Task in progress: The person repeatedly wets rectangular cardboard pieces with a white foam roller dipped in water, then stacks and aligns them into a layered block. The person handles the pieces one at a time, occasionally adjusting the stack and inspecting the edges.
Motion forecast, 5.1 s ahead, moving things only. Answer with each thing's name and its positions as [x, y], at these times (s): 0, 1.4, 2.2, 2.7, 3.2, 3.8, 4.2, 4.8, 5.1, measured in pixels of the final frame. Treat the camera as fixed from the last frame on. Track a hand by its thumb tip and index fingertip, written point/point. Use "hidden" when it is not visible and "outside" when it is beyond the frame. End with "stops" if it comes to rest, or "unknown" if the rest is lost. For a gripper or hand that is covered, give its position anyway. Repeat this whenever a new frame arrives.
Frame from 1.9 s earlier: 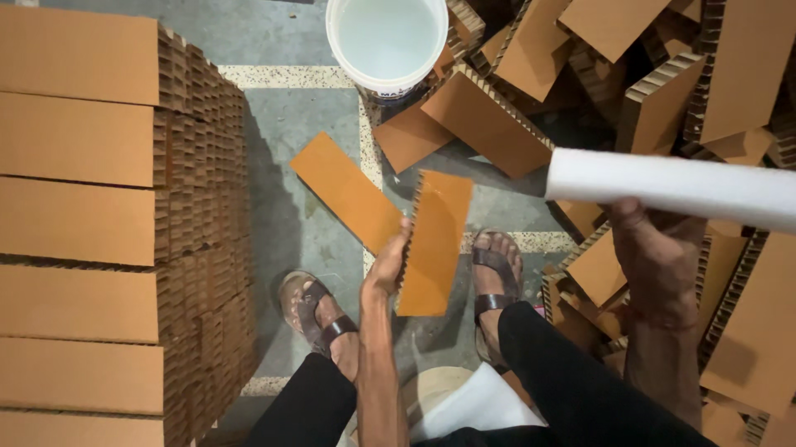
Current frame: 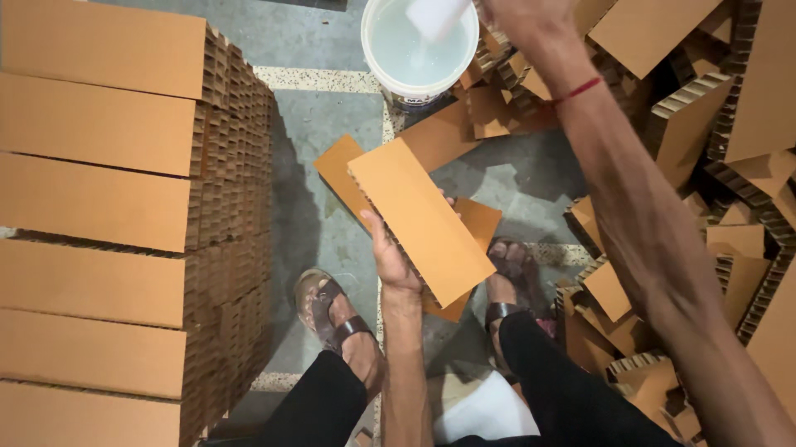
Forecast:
white foam strip: [438, 15] [600, 279] [638, 217] [620, 273] [577, 295] [491, 9] [439, 13] [524, 33] [558, 166]
rectangular honeycomb cardboard piece: [420, 222] [436, 217] [448, 223] [418, 214] [414, 214] [402, 215] [403, 215] [409, 214] [402, 220]
left hand: [360, 212]/[420, 183] [396, 216]/[442, 207] [405, 220]/[448, 209] [373, 214]/[424, 197] [366, 218]/[417, 198] [336, 217]/[403, 179] [345, 212]/[409, 182] [352, 214]/[405, 192] [347, 223]/[404, 198]
right hand: outside/[490, 10] [488, 256]/[478, 235] [507, 197]/[513, 167] [508, 305]/[492, 278] [477, 302]/[459, 274] [458, 41]/[461, 24] [459, 0]/outside [465, 116]/[464, 92] [471, 184]/[456, 157]

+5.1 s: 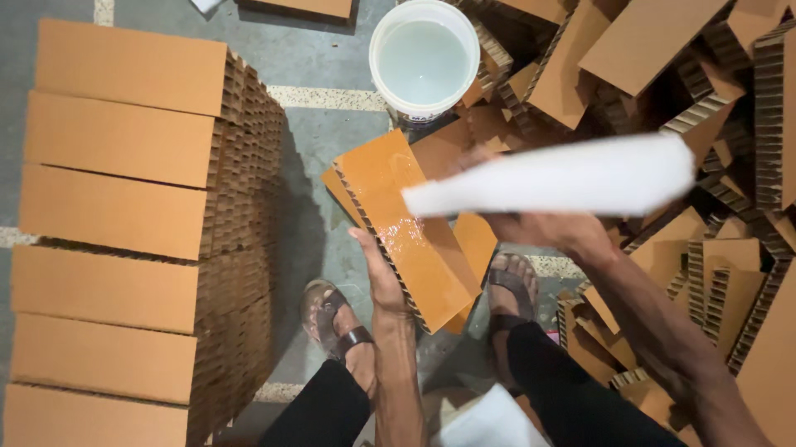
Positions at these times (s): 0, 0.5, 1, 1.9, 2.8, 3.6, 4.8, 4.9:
white foam strip: [553, 180] [607, 82] [575, 278] [601, 295] [611, 255] [590, 264] [613, 281] [615, 234]
rectangular honeycomb cardboard piece: [405, 230] [415, 232] [373, 217] [355, 216] [342, 225] [383, 222] [400, 215] [417, 220]
left hand: [352, 233]/[407, 210] [364, 230]/[417, 210] [331, 230]/[371, 198] [311, 249]/[325, 209] [317, 264]/[327, 221] [366, 257]/[347, 229] [358, 245]/[384, 212] [381, 239]/[405, 208]
right hand: [471, 197]/[456, 171] [469, 133]/[449, 105] [525, 311]/[474, 274] [515, 293]/[490, 282] [492, 269]/[496, 242] [497, 232]/[491, 214] [496, 301]/[487, 281] [498, 236]/[495, 210]

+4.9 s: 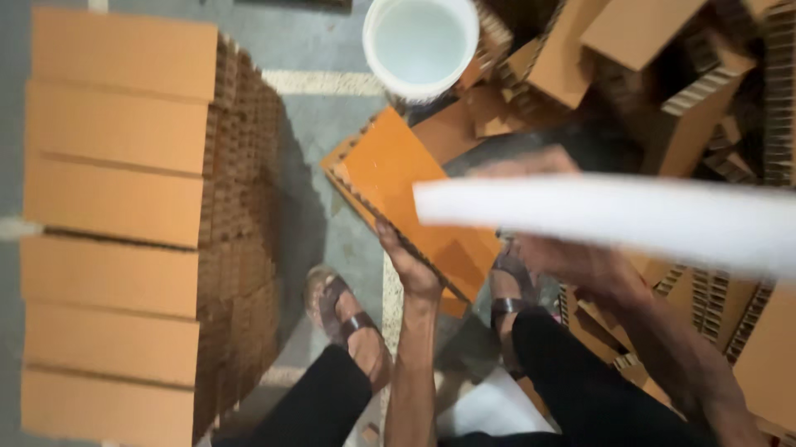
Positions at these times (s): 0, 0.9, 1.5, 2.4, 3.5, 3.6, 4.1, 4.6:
white foam strip: [609, 214] [613, 172] [621, 189] [681, 171] [435, 31] [438, 33] [480, 44] [611, 184]
rectangular honeycomb cardboard piece: [414, 205] [442, 216] [334, 233] [326, 239] stops
rectangular honeycomb cardboard piece: [445, 129] [445, 129] [445, 129] [445, 129] [401, 226] [411, 232] [432, 211] [451, 220]
left hand: [379, 225]/[403, 193] [401, 225]/[434, 203] [291, 225]/[327, 212] [441, 175]/[409, 117] [331, 198]/[364, 169] [340, 202]/[380, 161] [361, 202]/[418, 166] [399, 210]/[440, 184]
right hand: [492, 218]/[489, 192] [479, 202]/[455, 178] [526, 220]/[535, 198] [585, 179]/[608, 157] [437, 45]/[440, 21] [444, 42]/[441, 21] [486, 41]/[490, 61] [478, 189]/[486, 161]

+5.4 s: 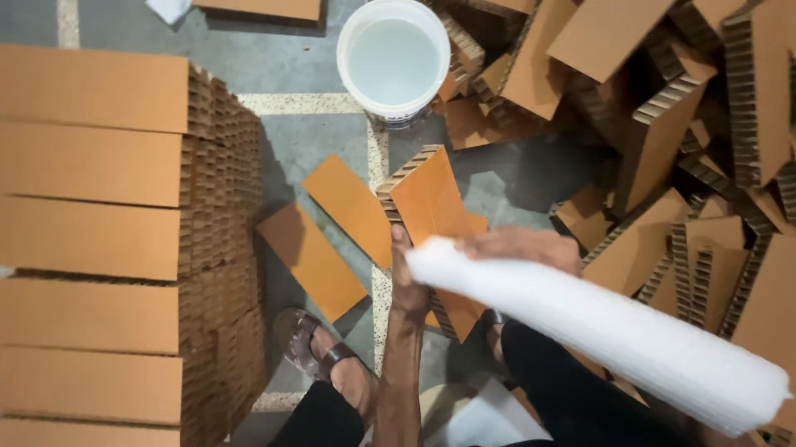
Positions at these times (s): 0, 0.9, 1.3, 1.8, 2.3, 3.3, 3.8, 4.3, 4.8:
white foam strip: [597, 323] [601, 303] [591, 229] [591, 244] [591, 300] [563, 293] [462, 39] [479, 59] [498, 82]
rectangular honeycomb cardboard piece: [435, 238] [410, 239] [421, 245] [413, 237] [391, 228] [374, 235] [386, 226] [395, 225] [385, 219]
left hand: [392, 229]/[435, 217] [359, 235]/[396, 207] [371, 231]/[410, 206] [362, 223]/[404, 197] [340, 218]/[384, 196] [320, 237]/[350, 202] [319, 224]/[366, 183] [340, 224]/[394, 185] [329, 241]/[369, 197]
right hand: [485, 265]/[488, 237] [519, 315]/[491, 295] [474, 231]/[461, 200] [486, 255]/[465, 223] [466, 278]/[443, 247] [467, 287]/[445, 268] [435, 68]/[438, 52] unknown

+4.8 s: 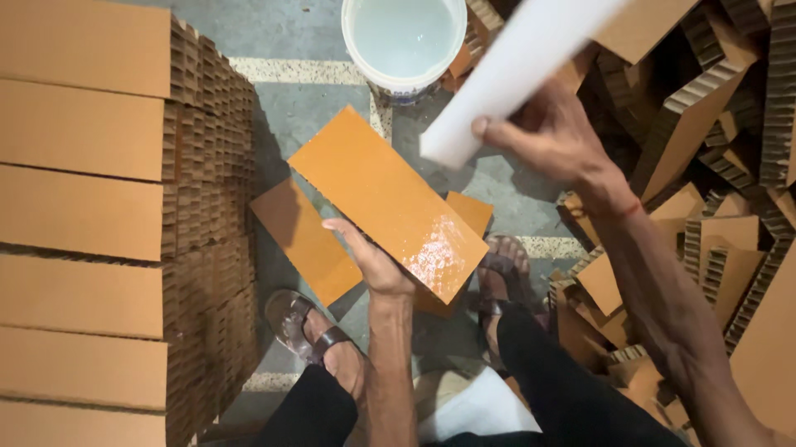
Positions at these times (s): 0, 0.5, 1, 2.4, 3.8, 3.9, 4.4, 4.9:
white foam strip: [522, 60] [612, 235] [572, 239] [597, 241] [559, 234] [564, 228] [588, 224] [598, 223]
rectangular honeycomb cardboard piece: [387, 205] [366, 205] [353, 206] [327, 213] [321, 150] [319, 128] [328, 104] [329, 97]
left hand: [327, 227]/[370, 180] [304, 233]/[342, 182] [307, 234]/[335, 186] [278, 265]/[292, 194] [267, 163]/[302, 137] [270, 145]/[304, 126] [313, 142]/[320, 141] [341, 122]/[315, 140]
right hand: [474, 138]/[476, 101] [527, 276]/[487, 259] [476, 248]/[448, 221] [479, 257]/[474, 240] [483, 267]/[477, 244] [487, 260]/[484, 237] [506, 248]/[507, 226] [512, 248]/[511, 227]

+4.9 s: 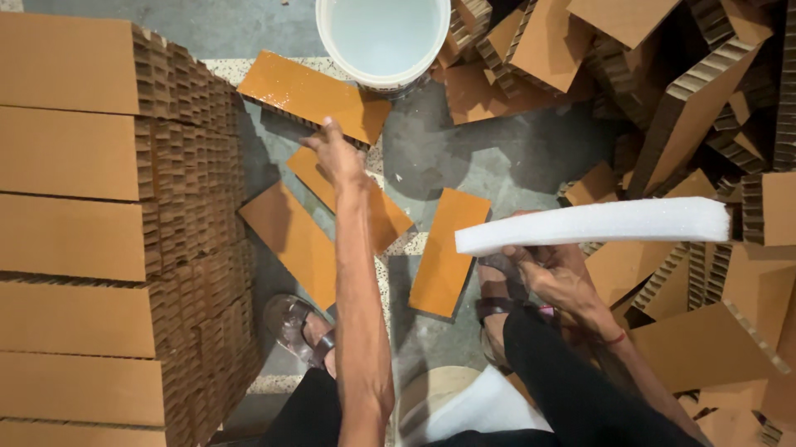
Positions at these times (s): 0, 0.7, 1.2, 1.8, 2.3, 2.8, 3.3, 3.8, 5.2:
white foam strip: [595, 222] [702, 241] [719, 239] [671, 89] [396, 17] [418, 11] [497, 75] [590, 196] [613, 265]
rectangular honeycomb cardboard piece: [550, 41] [550, 41] [550, 37] [393, 216] [346, 224] [393, 254] [412, 242] [428, 254] [424, 250]
left hand: [327, 125]/[302, 143] [437, 134]/[436, 129] [520, 66]/[501, 78] [292, 238]/[302, 215] [292, 268]/[275, 237] [331, 242]/[352, 209] [327, 244]/[384, 189] [364, 236]/[414, 197] [363, 237]/[402, 202]
right hand: [506, 250]/[505, 229] [589, 230]/[602, 209] [607, 226]/[618, 204] [554, 102]/[568, 89] [406, 37]/[407, 10] outside/[454, 9] [483, 125]/[470, 121] [454, 204]/[463, 173] [474, 231]/[492, 209]

